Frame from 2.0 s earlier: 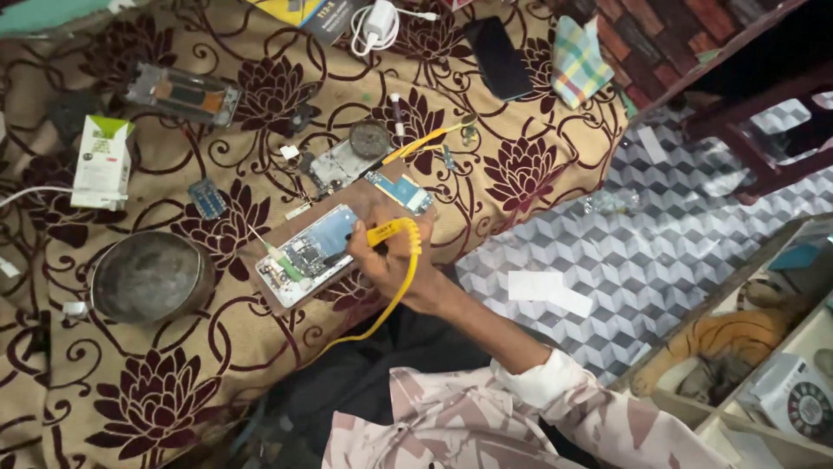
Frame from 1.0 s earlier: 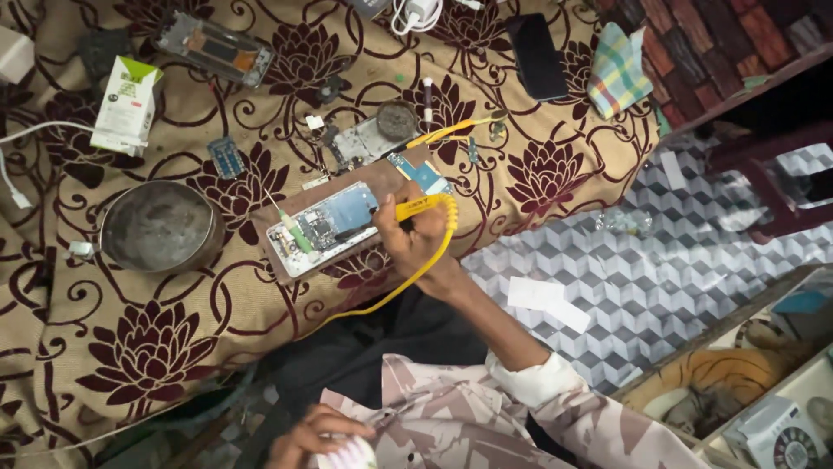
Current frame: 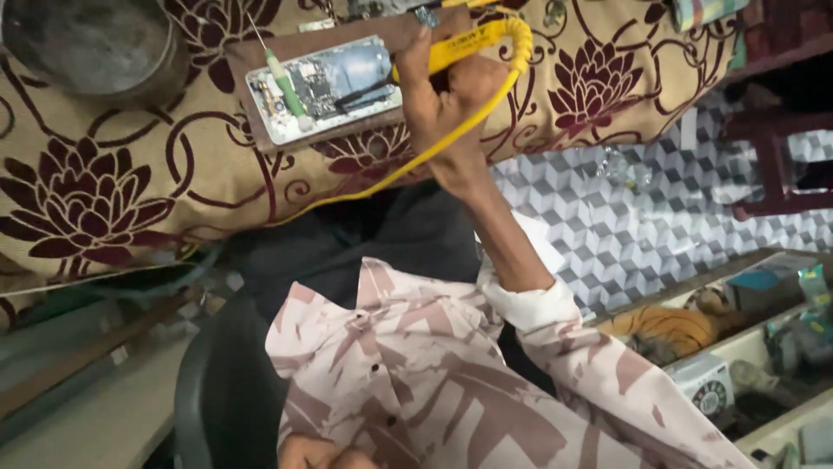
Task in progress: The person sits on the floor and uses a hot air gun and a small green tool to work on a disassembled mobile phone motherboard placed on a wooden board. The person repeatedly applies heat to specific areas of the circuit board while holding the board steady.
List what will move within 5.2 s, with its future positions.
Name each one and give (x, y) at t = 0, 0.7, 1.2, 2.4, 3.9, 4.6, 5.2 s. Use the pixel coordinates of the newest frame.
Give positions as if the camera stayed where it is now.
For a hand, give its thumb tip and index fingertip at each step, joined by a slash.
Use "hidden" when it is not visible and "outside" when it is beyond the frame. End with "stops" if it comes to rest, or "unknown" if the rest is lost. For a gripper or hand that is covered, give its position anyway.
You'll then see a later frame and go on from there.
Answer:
yellow soldering iron: (440, 55) (440, 49) (444, 48) (431, 71) (457, 83) (482, 54) (476, 67)
small green screwdriver: (284, 83) (284, 83) (284, 83) (284, 83) (284, 83) (257, 74) (210, 72)
left hand: (375, 448)/(365, 434) (378, 442)/(356, 410) (96, 374)/(50, 375) (360, 396)/(355, 343) (292, 364)/(289, 312) (276, 84)/(230, 81) (185, 88)/(187, 59)
right hand: (414, 31)/(420, 48) (412, 45)/(427, 63) (426, 41)/(432, 45) (409, 59)/(414, 55) (501, 60)/(473, 70) (511, 64)/(486, 46) (500, 89)/(481, 57)

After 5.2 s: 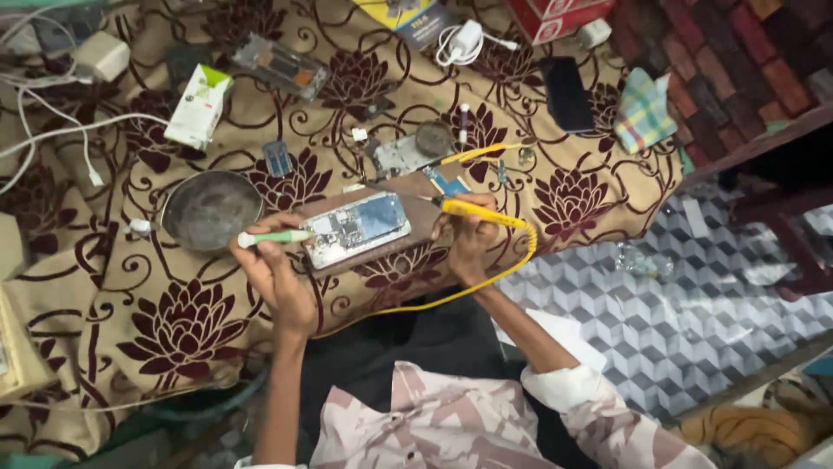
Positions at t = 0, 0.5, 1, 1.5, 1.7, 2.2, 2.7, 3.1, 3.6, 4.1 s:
yellow soldering iron: (457, 207) (442, 215) (460, 210) (454, 224) (455, 229) (449, 226) (444, 229) (436, 230) (429, 221) (428, 218)
small green screwdriver: (279, 237) (319, 272) (373, 317) (304, 238) (298, 244) (290, 247) (287, 245) (284, 239) (287, 237) (295, 239)
left hand: (265, 248)/(267, 232) (311, 333)/(321, 313) (336, 313)/(347, 305) (300, 237)/(309, 226) (291, 248)/(299, 235) (288, 250)/(289, 241) (288, 248)/(289, 241) (293, 243)/(291, 241) (297, 235)/(297, 233) (304, 237)/(299, 234)
right hand: (475, 218)/(460, 200) (462, 228)/(450, 208) (483, 200)/(468, 201) (479, 210)/(459, 213) (478, 214)/(458, 219) (471, 212)/(452, 218) (462, 213)/(451, 222) (448, 213)/(446, 226) (405, 212)/(409, 217) (406, 218)/(410, 210)

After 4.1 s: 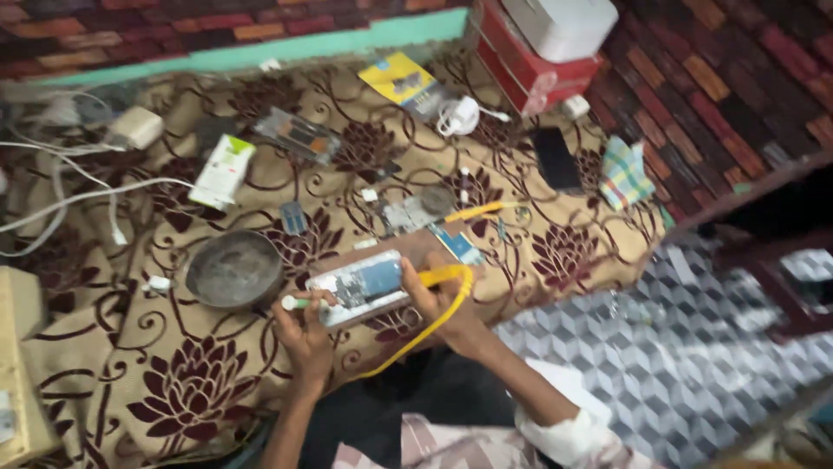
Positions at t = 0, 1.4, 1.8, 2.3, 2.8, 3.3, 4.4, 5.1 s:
yellow soldering iron: (428, 278) (496, 232) (488, 206) (487, 196) (483, 199) (476, 195) (454, 276) (444, 286)
right hand: (408, 278)/(412, 271) (508, 221)/(497, 234) (498, 187)/(488, 203) (494, 187)/(488, 201) (494, 183)/(485, 201) (490, 181)/(485, 198) (466, 263)/(455, 269) (457, 273)/(452, 277)

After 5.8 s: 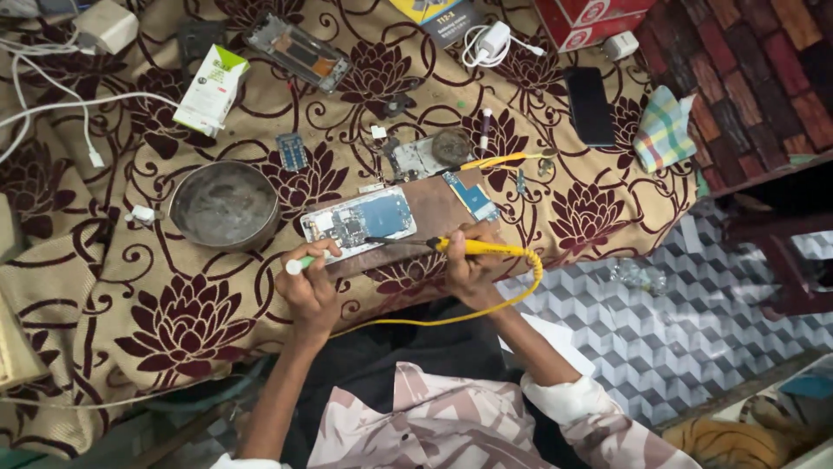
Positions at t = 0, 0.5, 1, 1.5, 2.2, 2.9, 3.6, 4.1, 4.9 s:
yellow soldering iron: (453, 245) (443, 223) (439, 227) (437, 244) (499, 223) (526, 205) (520, 160) stops
small green screwdriver: (307, 262) (299, 257) (299, 254) (311, 264) (300, 248) (295, 244) (311, 246) stops
left hand: (321, 257)/(319, 253) (307, 253)/(314, 251) (304, 251)/(313, 247) (317, 263)/(323, 247) (306, 252)/(316, 244) (295, 246)/(306, 240) (315, 247)/(325, 241) stops
right hand: (456, 234)/(460, 240) (426, 216)/(426, 215) (422, 218)/(422, 214) (422, 229)/(429, 239) (513, 229)/(507, 214) (535, 210)/(527, 199) (520, 150)/(516, 157) stops

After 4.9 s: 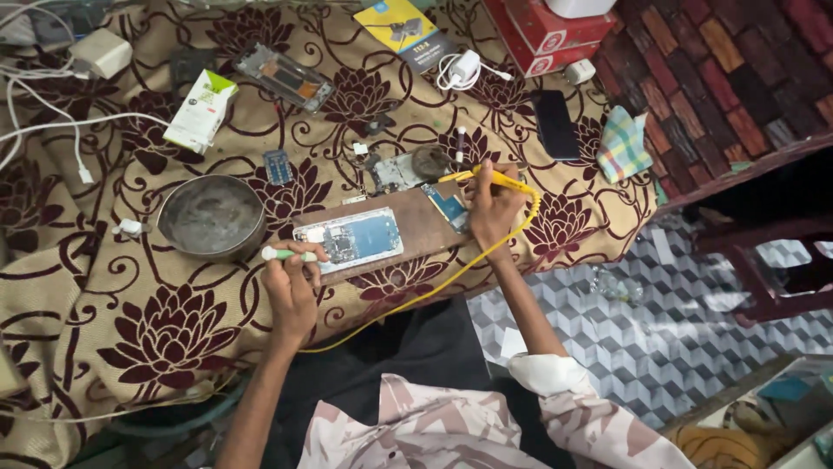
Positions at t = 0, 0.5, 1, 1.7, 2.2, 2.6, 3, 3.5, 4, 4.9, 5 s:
yellow soldering iron: (484, 173) (477, 172) (461, 202) (438, 252) (440, 251) (441, 255) (440, 257) (439, 252) (434, 251) (400, 227) (400, 234)
right hand: (484, 163)/(479, 172) (481, 162)/(474, 173) (464, 205)/(463, 193) (457, 245)/(445, 245) (457, 244)/(445, 245) (459, 249)/(447, 249) (456, 247)/(448, 249) (446, 241)/(445, 247) (410, 248)/(420, 251) (392, 220)/(381, 215) (381, 230)/(381, 221)

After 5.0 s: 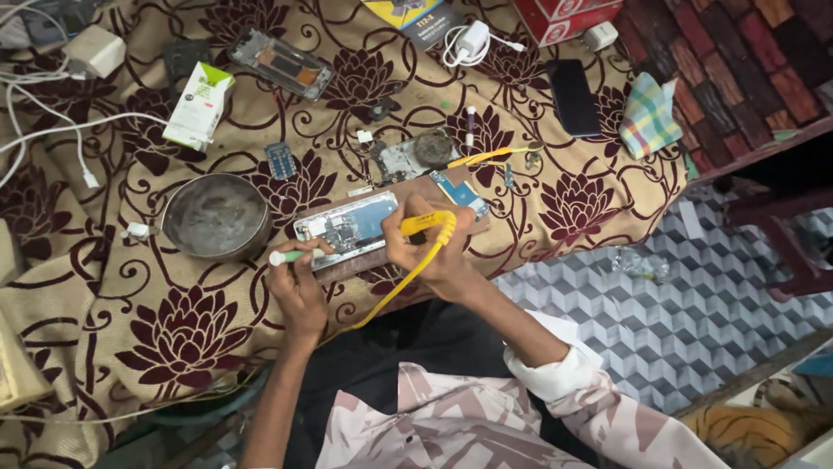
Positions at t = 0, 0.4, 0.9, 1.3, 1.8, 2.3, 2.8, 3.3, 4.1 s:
yellow soldering iron: (411, 225) (409, 196) (401, 191) (408, 217) (397, 243) (462, 211) (476, 208) (470, 218) (456, 233)
small green screwdriver: (295, 255) (298, 254) (294, 257) (293, 256) (298, 257) (296, 259) (282, 258) (297, 231) (294, 240)
left hand: (305, 248)/(312, 244) (308, 250)/(312, 247) (301, 253)/(302, 251) (301, 248)/(303, 248) (311, 252)/(313, 248) (304, 254)/(307, 253) (284, 256)/(296, 251) (295, 230)/(307, 234) (294, 243)/(306, 239)
right hand: (392, 221)/(391, 213) (389, 195)/(390, 187) (384, 186)/(392, 182) (390, 221)/(372, 202) (375, 240)/(401, 242) (485, 192)/(470, 202) (506, 206)/(486, 200) (485, 230)/(480, 211) (474, 226)/(471, 228)

